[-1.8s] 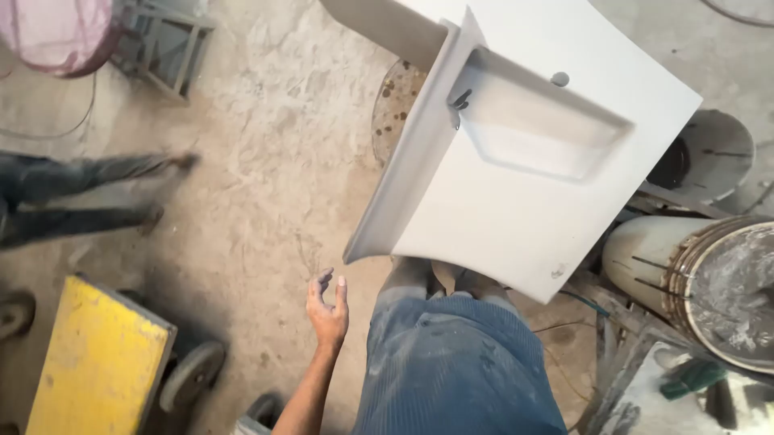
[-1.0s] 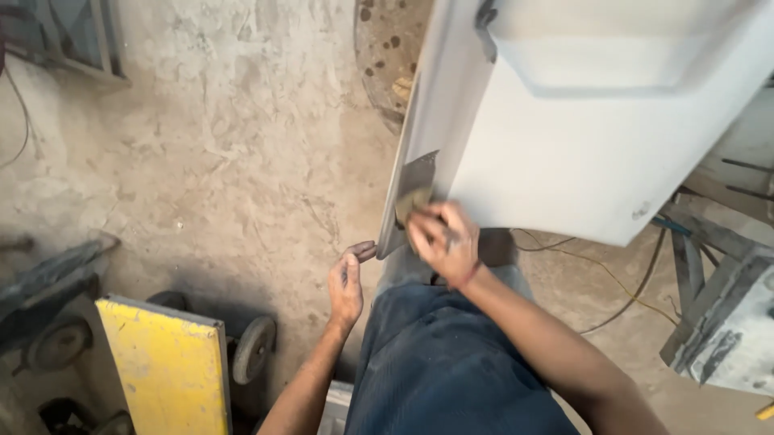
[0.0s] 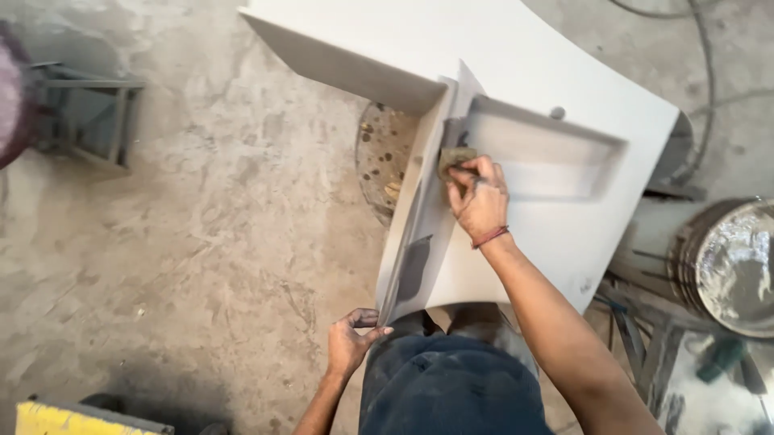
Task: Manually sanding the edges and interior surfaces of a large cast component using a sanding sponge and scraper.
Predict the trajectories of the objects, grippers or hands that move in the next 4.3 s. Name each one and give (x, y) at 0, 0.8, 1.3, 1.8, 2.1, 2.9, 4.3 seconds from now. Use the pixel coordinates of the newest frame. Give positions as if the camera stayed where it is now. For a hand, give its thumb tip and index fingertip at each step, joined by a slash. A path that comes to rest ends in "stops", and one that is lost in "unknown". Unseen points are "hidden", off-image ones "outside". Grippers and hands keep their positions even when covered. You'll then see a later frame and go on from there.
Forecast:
large grey cast toilet body: (508, 151) (492, 170) (492, 170) (492, 170) (492, 170) (492, 170) (490, 125)
olive sanding sponge: (457, 162) (678, 228) (609, 189) (523, 140) (454, 101) (499, 229) (566, 192)
left hand: (388, 329)/(373, 315) (395, 383)/(380, 384) (390, 317)/(375, 314) (382, 397)/(382, 396) (368, 399)/(369, 399) (335, 251)/(336, 242) (364, 213)/(346, 200)
right hand: (446, 177)/(446, 164) (667, 243)/(700, 213) unknown

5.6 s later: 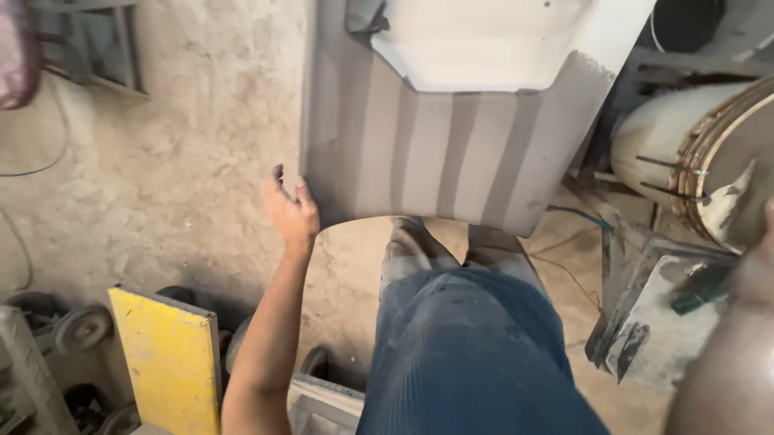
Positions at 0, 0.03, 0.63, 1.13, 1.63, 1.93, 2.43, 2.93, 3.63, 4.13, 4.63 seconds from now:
large grey cast toilet body: (441, 79) (442, 84) (426, 92) (414, 74) (387, 59) (385, 63) (454, 56) (479, 35) (467, 76) (486, 41) (430, 86)
olive sanding sponge: hidden hidden (736, 191) (712, 110) (395, 229) (454, 84) (531, 233) (506, 184) (675, 4) (495, 248) (721, 197)
left hand: (301, 178)/(278, 165) (299, 179)/(275, 166) (322, 206)/(282, 183) (312, 177)/(304, 165) (303, 169)/(287, 150) (304, 171)/(287, 160) (312, 165)/(298, 160) (320, 170)/(305, 165) (319, 206)/(301, 205) (310, 131)/(291, 139) (292, 154)/(240, 164)
right hand: (643, 261)/(638, 245) (651, 255)/(647, 239) (719, 205)/(758, 198) (620, 124)/(646, 74) (406, 244)/(396, 231) (461, 128)/(461, 96) (546, 232)/(536, 220) (514, 211)/(501, 190) (649, 39)/outside (501, 266)/(495, 250) (732, 190)/(763, 167)

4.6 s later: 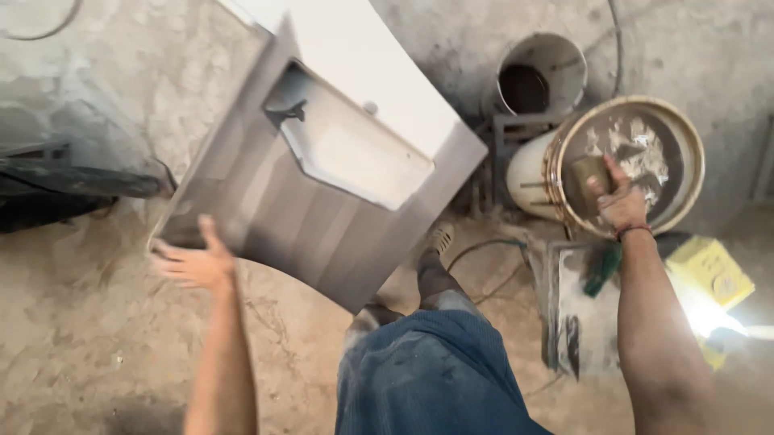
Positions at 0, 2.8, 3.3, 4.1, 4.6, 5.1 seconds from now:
large grey cast toilet body: (327, 139) hidden (323, 128) (249, 99) (249, 99) (307, 118)
olive sanding sponge: (590, 181) outside (377, 143) (564, 136) (582, 132) outside
right hand: (595, 174)/(611, 152) outside (396, 167)/(375, 149) (553, 155)/(582, 106) (567, 132)/(590, 135) outside

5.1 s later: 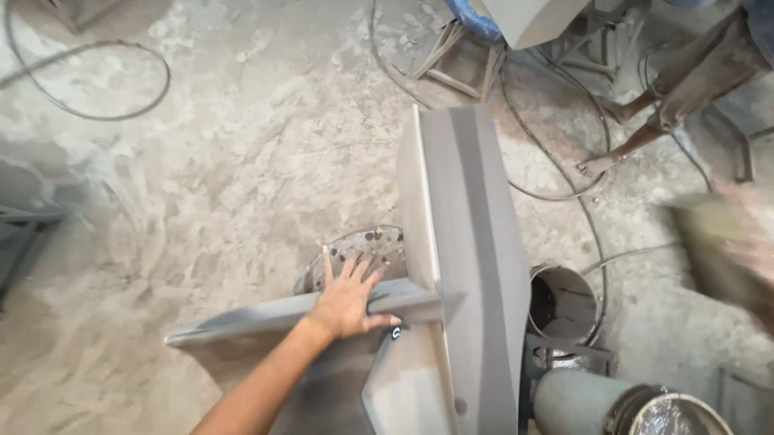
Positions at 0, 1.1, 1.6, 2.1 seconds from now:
large grey cast toilet body: (411, 320) (429, 332) (431, 324) (435, 334)
olive sanding sponge: (714, 244) (564, 307) (451, 248) (458, 292)
left hand: (397, 323)/(381, 258) (405, 299)/(382, 250) stops
right hand: (648, 234)/(647, 176) (598, 300)/(584, 274) (447, 253)/(453, 241) (461, 308)/(464, 289)

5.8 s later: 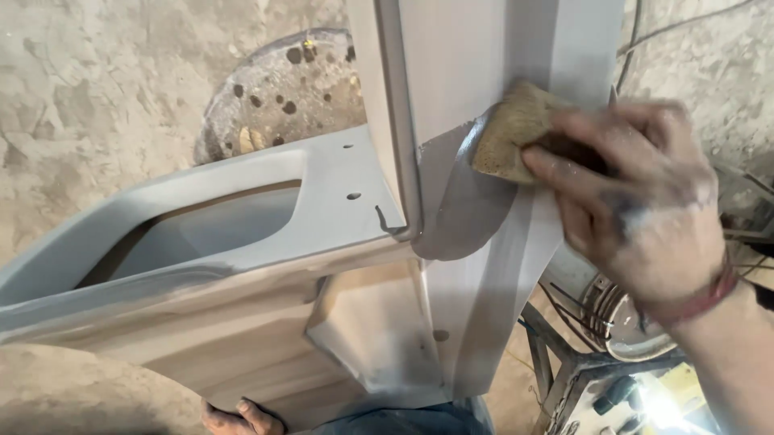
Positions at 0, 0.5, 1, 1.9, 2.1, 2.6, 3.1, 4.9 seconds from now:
large grey cast toilet body: hidden hidden (409, 310) (380, 303) (384, 313) (376, 298) (385, 293) (376, 292)
olive sanding sponge: (526, 135) (595, 260) (680, 344) hidden hidden hidden hidden hidden
small thin scraper: hidden hidden hidden hidden hidden (542, 255) (580, 228) hidden
right hand: (557, 209)/(517, 192) (620, 283)/(616, 257) (671, 354)/(699, 339) (641, 322)/(638, 316) (709, 351)/(709, 331) (541, 269)/(537, 253) (561, 268)/(553, 254) (645, 288)/(636, 276)

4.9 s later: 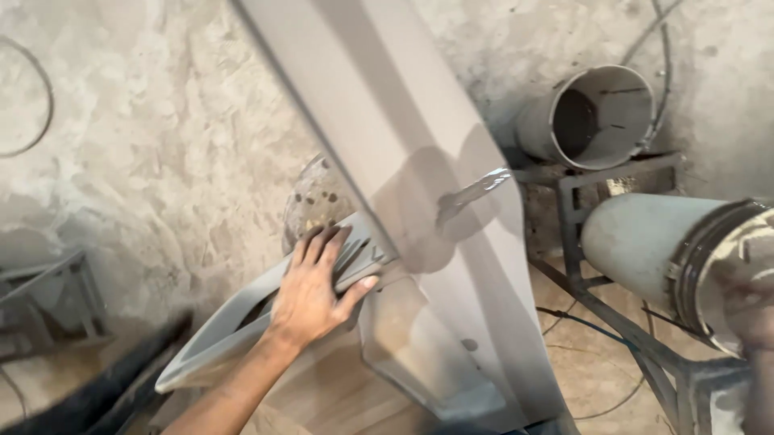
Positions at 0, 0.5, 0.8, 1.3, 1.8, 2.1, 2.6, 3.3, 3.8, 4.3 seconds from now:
large grey cast toilet body: (393, 272) (390, 282) (384, 277) (387, 266) (386, 262) (384, 258) (389, 256) (386, 249) (388, 249) (396, 256)
small thin scraper: hidden (474, 241) (453, 240) (425, 235) (425, 227) (439, 208) (432, 232) (425, 223) (418, 212) (725, 279)
left hand: (372, 280)/(342, 227) (378, 288)/(343, 229) (376, 286)/(335, 226) (381, 276)/(339, 220) (377, 269)/(334, 210) (375, 268)/(332, 208) (377, 266)/(334, 204) (375, 259)/(330, 197) (375, 250)/(329, 191) (406, 248)/(389, 191)
right hand: (758, 273)/(743, 260) (490, 270)/(481, 252) (491, 238)/(474, 223) (471, 239)/(450, 221) (449, 254)/(426, 232) (448, 247)/(425, 227) (455, 245)/(432, 225) (448, 232)/(429, 215) (449, 230)/(447, 220) (726, 288)/(722, 279)

